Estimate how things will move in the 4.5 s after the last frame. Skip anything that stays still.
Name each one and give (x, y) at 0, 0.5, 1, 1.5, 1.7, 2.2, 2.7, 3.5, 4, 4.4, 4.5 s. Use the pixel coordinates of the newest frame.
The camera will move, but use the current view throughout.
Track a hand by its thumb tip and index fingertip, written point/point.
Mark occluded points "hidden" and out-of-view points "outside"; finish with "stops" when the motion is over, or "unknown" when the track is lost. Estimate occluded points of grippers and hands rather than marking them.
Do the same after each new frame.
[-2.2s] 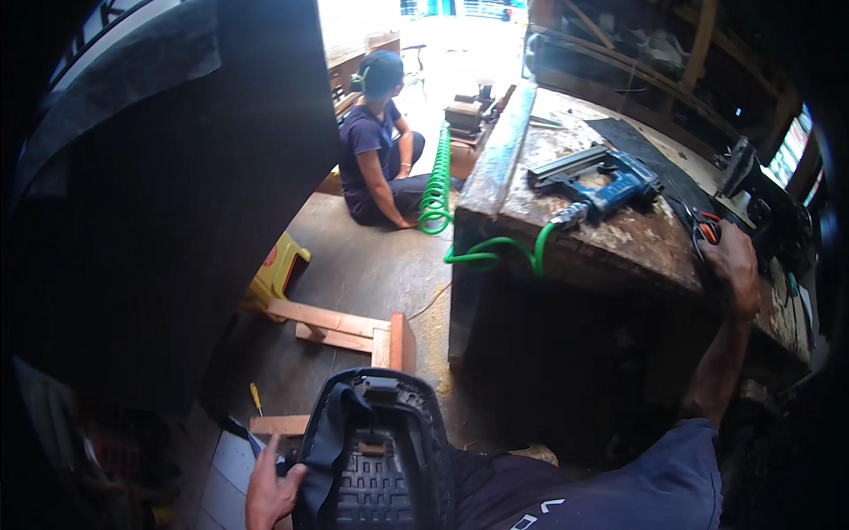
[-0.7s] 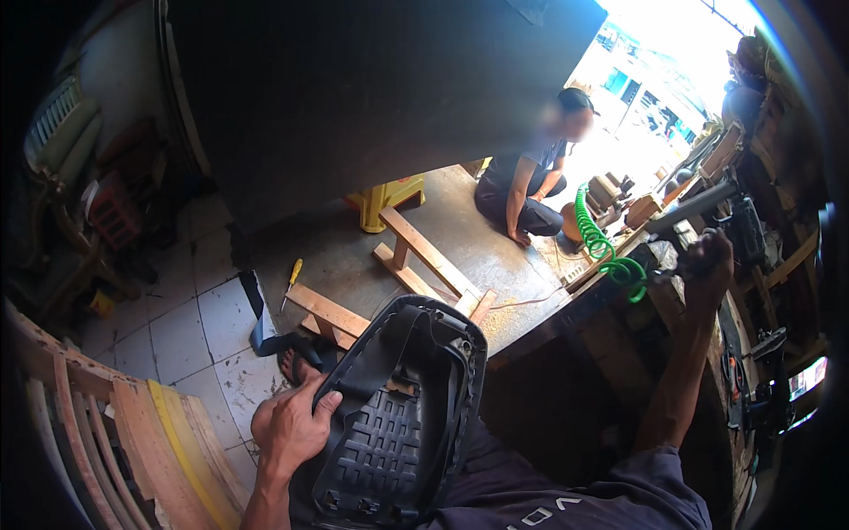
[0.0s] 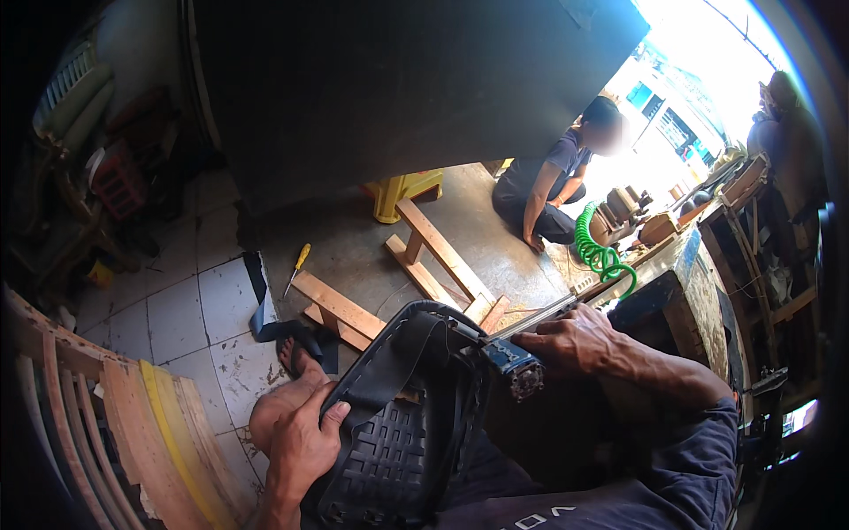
black motorcycle seat: (395, 424) (397, 418) (398, 419) (416, 419) (408, 428) (398, 420) (393, 423) (407, 402) (419, 381) (415, 393) (404, 405)
blue pneumatic staple gun: (524, 347) (516, 347) (504, 345) (716, 285) (727, 307) (714, 302) (701, 295) stops
left hand: (344, 404)/(332, 381) (349, 398)/(335, 380) (351, 399)/(341, 382) (369, 376)/(344, 348) (475, 371)/(477, 355) (459, 348)/(464, 334) (460, 344)/(460, 331) (466, 341)/(462, 330) (466, 339)/(461, 331) (472, 340)/(464, 331) (474, 338)/(463, 332)
right hand: (542, 352)/(525, 339) (534, 360)/(512, 336) (514, 349)/(498, 331) (704, 296)/(708, 280) (748, 300)/(740, 291) (730, 302)/(720, 302) (716, 301)/(709, 338) (745, 356)/(738, 368) (739, 397)/(743, 405) (738, 401)/(735, 404) (733, 400)/(730, 401)

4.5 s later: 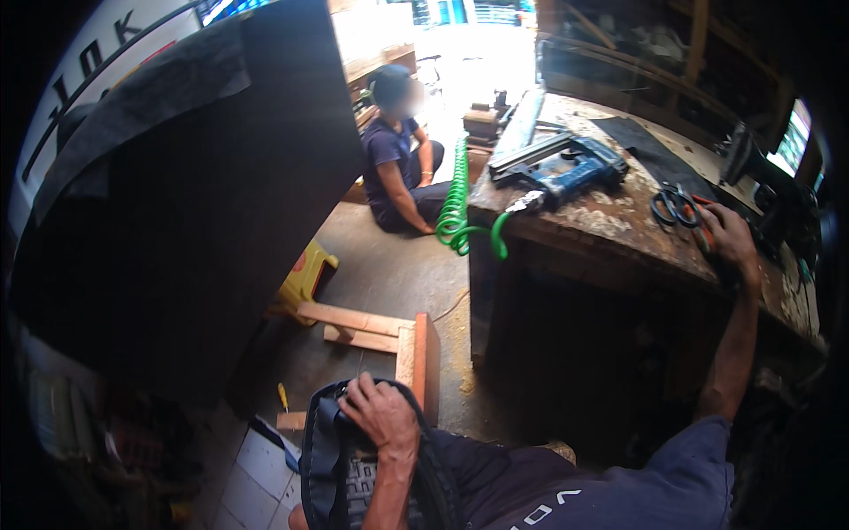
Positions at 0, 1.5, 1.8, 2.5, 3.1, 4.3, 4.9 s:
black motorcycle seat: (374, 470) (357, 507) (361, 484) (355, 496) (356, 494) (346, 489) (334, 487)
blue pneumatic staple gun: (566, 168) (566, 168) (566, 168) (566, 168) (566, 168) (560, 160) (490, 108)
left hand: (389, 388)/(380, 389) outside (263, 456)/(254, 452) (383, 426)/(374, 423) (442, 446)/(431, 435) (453, 494)/(446, 462) (454, 492)/(441, 460)
right hand: (707, 211)/(707, 212) (417, 361)/(414, 376) (505, 398)/(488, 411) (513, 428)/(508, 433) (516, 450)/(519, 454) (560, 150)/(577, 154) (507, 126)/(519, 114)

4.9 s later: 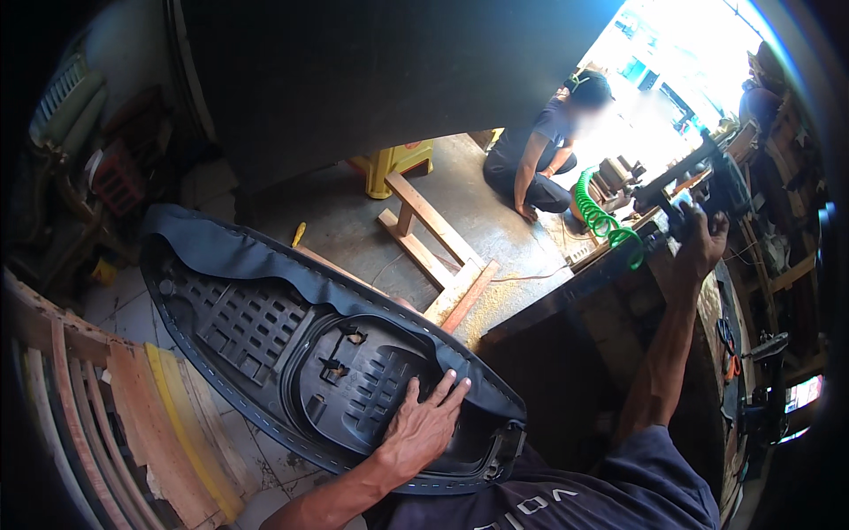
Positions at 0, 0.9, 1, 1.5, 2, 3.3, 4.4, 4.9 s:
black motorcycle seat: (325, 358) (316, 359) (316, 358) (316, 357) (318, 359) (337, 364) (377, 387) (387, 392)
blue pneumatic staple gun: (700, 188) (513, 354) (513, 355) (510, 360) (522, 368) (714, 265) (694, 266) (694, 266)
black-handled scissors: (724, 331) hidden hidden hidden hidden hidden (723, 337) (614, 394)
right hand: (699, 206)/(706, 207) (529, 360)/(504, 350) (528, 361)/(502, 350) (521, 367)/(503, 355) (535, 374)/(514, 360) (727, 256)/(719, 255) (721, 340)/(732, 329) (604, 431)/(607, 388)

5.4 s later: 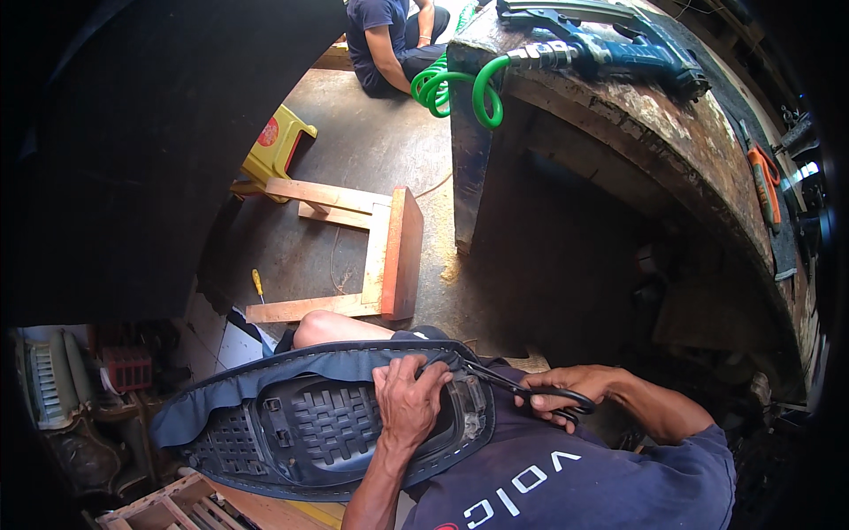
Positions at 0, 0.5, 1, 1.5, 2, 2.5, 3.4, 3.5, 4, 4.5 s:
black motorcycle seat: (318, 421) (318, 421) (319, 420) (317, 423) (311, 425) (303, 428) (296, 418) (292, 411) (289, 405) (292, 398)
black-handled scissors: (524, 390) (524, 388) (525, 389) (509, 385) (500, 365) (495, 359) (405, 341) (374, 334) (271, 337) (198, 354)
dark vinyl strip: (299, 368) (301, 369) (301, 368) (299, 372) (290, 376) (284, 378) (274, 368) (266, 364) (259, 361) (263, 373)
left hand: (449, 378)/(445, 366) (454, 373)/(449, 369) (453, 374)/(449, 368) (454, 379)/(449, 375) (453, 389)/(449, 384) (465, 401)/(461, 396) (510, 445)/(514, 433) (512, 442)/(516, 432) (525, 437)/(531, 428) (541, 420)/(543, 415)
right hand: (526, 403)/(519, 409) (532, 388)/(515, 407) (537, 387)/(517, 406) (511, 402)/(504, 399) (505, 385)/(500, 370) (501, 381)/(500, 361) (402, 367)/(410, 337) (369, 360)/(381, 329) (262, 363)/(283, 330) (192, 376)/(209, 344)

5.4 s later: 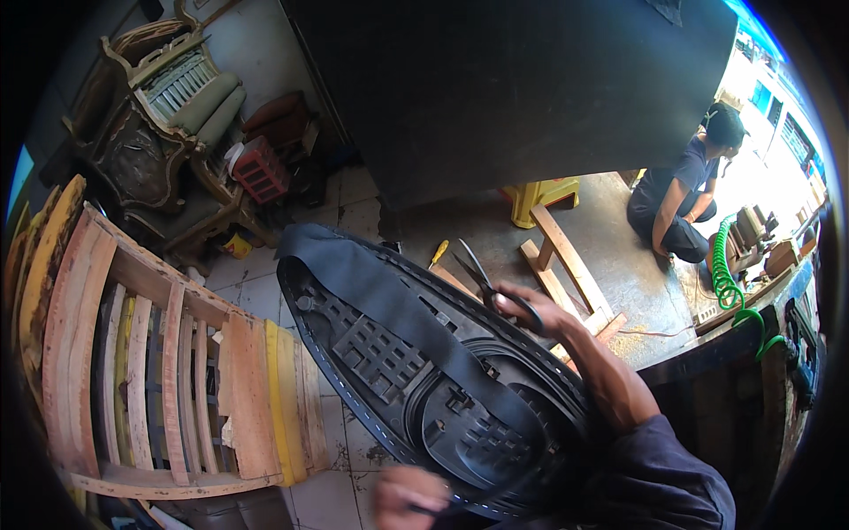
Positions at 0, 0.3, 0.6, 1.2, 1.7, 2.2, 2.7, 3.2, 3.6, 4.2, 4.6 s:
black motorcycle seat: (431, 371) (443, 374) (378, 331) (505, 414) (518, 418) (519, 414) (522, 414) (523, 414) (527, 407) (528, 402) (535, 398)
black-handled scissors: (494, 291) (504, 272) (502, 287) (599, 369) (575, 449) (568, 425) (568, 433) (579, 411) (590, 396) (596, 382) (603, 372)
dark vinyl strip: (431, 338) (433, 331) (382, 280) (529, 359) (517, 396) (521, 381) (520, 377) (522, 377) (528, 385) (537, 406) (499, 487)
left hand: (394, 488)/(408, 488) (360, 407)/(345, 396) (277, 329)/(266, 294) (563, 399)/(545, 365) (572, 360)/(560, 367) (565, 375)/(568, 380) (561, 356)/(569, 359) (563, 375)/(568, 372) (568, 420)/(558, 414) (571, 451)/(557, 449) (492, 478)/(485, 468)
right hand: (492, 297)/(479, 292) (515, 278)/(491, 281) (498, 292)/(483, 282) (598, 365)/(595, 360) (587, 449)/(568, 440) (586, 434)/(568, 423) (587, 431)/(565, 424) (603, 410)/(577, 404) (612, 395)/(583, 389) (614, 374)/(588, 385) (613, 373)/(598, 376)

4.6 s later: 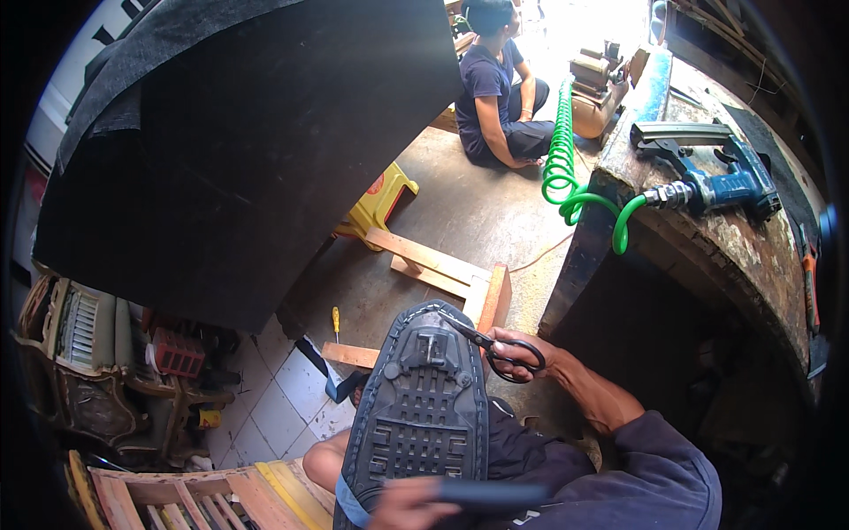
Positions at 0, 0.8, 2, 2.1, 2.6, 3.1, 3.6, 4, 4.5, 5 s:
black motorcycle seat: (419, 424) (429, 424) (444, 408) (443, 412) (270, 495) (339, 487) (347, 486) (339, 480) (323, 471) (325, 476)
blue pneumatic staple gun: (710, 172) (710, 172) (710, 172) (710, 172) (710, 172) (710, 172) (695, 148) (709, 119) (468, 381) (495, 418)
black-handled scissors: (494, 346) (811, 272) hidden hidden hidden (808, 291) (808, 291) (808, 291) hidden hidden
dark vinyl strip: (471, 494) (318, 383) (318, 383) (318, 383) hidden hidden hidden hidden hidden hidden
left hand: (417, 508)/(415, 500) (365, 498)/(366, 487) (396, 528)/(402, 528) outside outside outside outside outside (291, 521)/(294, 514) (288, 519)/(293, 513)

